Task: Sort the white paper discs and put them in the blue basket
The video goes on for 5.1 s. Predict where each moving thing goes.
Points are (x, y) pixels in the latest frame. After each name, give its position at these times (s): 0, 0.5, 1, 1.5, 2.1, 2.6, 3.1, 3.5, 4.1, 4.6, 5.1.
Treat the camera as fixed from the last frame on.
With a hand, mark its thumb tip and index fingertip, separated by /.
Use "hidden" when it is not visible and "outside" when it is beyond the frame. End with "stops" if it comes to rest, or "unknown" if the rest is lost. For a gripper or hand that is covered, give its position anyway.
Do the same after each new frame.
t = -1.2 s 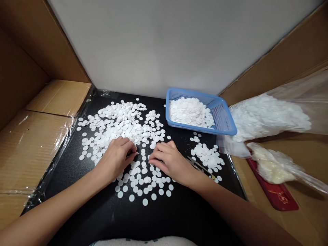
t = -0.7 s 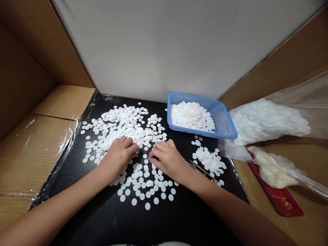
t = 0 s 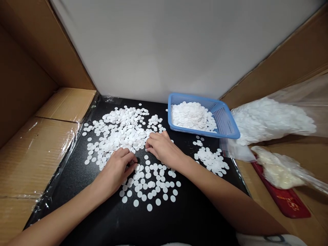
handful of white paper discs: (150, 184) (156, 181) (154, 181) (159, 181) (152, 181) (152, 181) (152, 181) (152, 181) (152, 181) (150, 182) (142, 184)
left hand: (134, 163)/(136, 166) (152, 192)/(159, 162) (155, 179)/(156, 165) (154, 186)/(162, 166) (155, 149)/(157, 152) (144, 164)/(149, 172) (153, 146)/(154, 150) (156, 143)/(155, 149) (138, 152)/(141, 154) (135, 179)/(144, 177) (117, 195)/(126, 194)
right hand: (147, 148)/(148, 150) (162, 160)/(162, 162) (163, 158)/(155, 152) (171, 168)/(159, 162) (164, 153)/(160, 152) (161, 146)/(162, 146) (162, 158)/(163, 162) (162, 160)/(161, 167) (159, 158)/(158, 160) (162, 164)/(151, 156) (149, 191)/(146, 162)

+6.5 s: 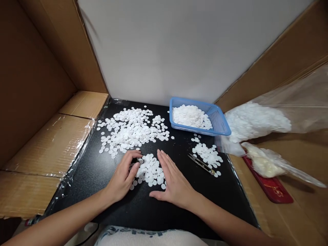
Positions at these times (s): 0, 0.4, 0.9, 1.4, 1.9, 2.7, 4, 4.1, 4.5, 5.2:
handful of white paper discs: (149, 171) (142, 172) (141, 169) (138, 163) (181, 108) hidden hidden hidden hidden hidden
left hand: (140, 161)/(144, 158) (138, 155)/(141, 157) (145, 151)/(149, 159) (141, 146)/(148, 157) (151, 167)/(160, 162) (128, 174)/(137, 167) (124, 152)/(126, 141) (129, 150)/(129, 134) (146, 144)/(142, 126) (140, 155)/(139, 135)
right hand: (147, 192)/(156, 152) (135, 191)/(141, 150) (129, 184)/(127, 159) (128, 165)/(127, 163) (170, 105)/(169, 113) (168, 134)/(162, 133) (176, 118)/(175, 122) (184, 109)/(183, 111) (187, 108)/(182, 109) (135, 154)/(138, 135)

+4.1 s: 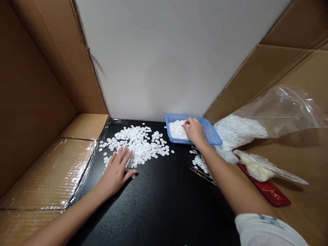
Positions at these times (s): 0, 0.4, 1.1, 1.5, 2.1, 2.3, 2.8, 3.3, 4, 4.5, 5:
large pile of white paper discs: (134, 144) (133, 146) (134, 144) (136, 147) (136, 152) (137, 151) stops
left hand: (136, 170)/(134, 153) (151, 162)/(146, 144) (146, 174)/(143, 154) (149, 190)/(150, 165) (152, 227)/(152, 186) (150, 205)/(149, 177) (148, 218)/(150, 184) (149, 199)/(151, 171) (165, 196)/(166, 198) (166, 197)/(167, 205) (162, 197)/(163, 201)
right hand: (182, 126)/(181, 127) (184, 124)/(180, 126) (142, 174)/(142, 153) (147, 190)/(145, 165) (158, 212)/(153, 181) (150, 206)/(148, 175) (163, 225)/(153, 195) (187, 187)/(179, 187) (178, 189)/(177, 191) (176, 193)/(178, 192) (182, 199)/(178, 206)

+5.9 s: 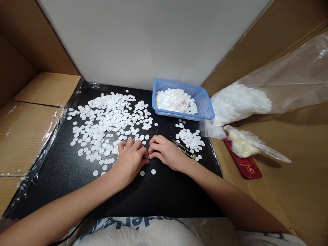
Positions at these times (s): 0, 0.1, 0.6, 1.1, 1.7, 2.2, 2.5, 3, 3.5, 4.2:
left hand: (145, 157)/(145, 159) (146, 157)/(145, 160) (149, 158)/(147, 165) (142, 160)/(145, 164) (119, 170)/(125, 170) (98, 166)/(101, 167) (96, 168)/(100, 169) (128, 148)/(127, 148) (130, 150)/(129, 154) (113, 164)/(117, 166)
right hand: (149, 154)/(149, 156) (149, 155)/(150, 157) (154, 156)/(151, 162) (163, 166)/(158, 166) (154, 158)/(149, 160) (131, 151)/(132, 150) (130, 151)/(133, 152) (135, 148)/(136, 153) (142, 156)/(144, 163) (136, 154)/(139, 155)

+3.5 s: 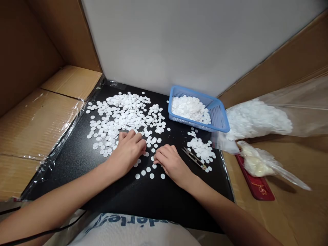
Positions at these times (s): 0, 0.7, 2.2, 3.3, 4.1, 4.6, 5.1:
left hand: (143, 149)/(141, 153) (126, 160)/(130, 162) (122, 160)/(125, 162) (108, 171)/(107, 172) (105, 168)/(109, 170) (116, 166)/(114, 168) (116, 168)/(116, 172)
right hand: (154, 157)/(155, 163) (148, 153)/(151, 155) (153, 150)/(156, 152) (136, 158)/(138, 163) (123, 171)/(119, 176) (162, 155)/(165, 161) (160, 150)/(158, 151)

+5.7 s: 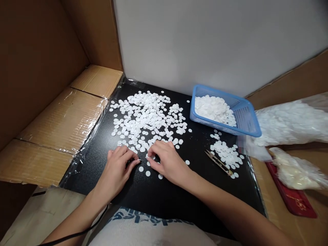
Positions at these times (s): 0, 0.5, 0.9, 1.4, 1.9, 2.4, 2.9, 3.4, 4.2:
left hand: (137, 160)/(137, 163) (139, 161)/(140, 163) (142, 168)/(141, 168) (141, 166)/(140, 169) (142, 163)/(141, 168) (153, 151)/(153, 153) (170, 138)/(170, 142) (168, 146)/(168, 150) (172, 144)/(168, 148)
right hand: (150, 158)/(151, 160) (160, 164)/(160, 170) (153, 161)/(154, 164) (156, 153)/(158, 155) (237, 147)/(237, 149) (179, 139)/(175, 138) (188, 152)/(184, 156) (181, 152)/(183, 150) (184, 135)/(180, 135)

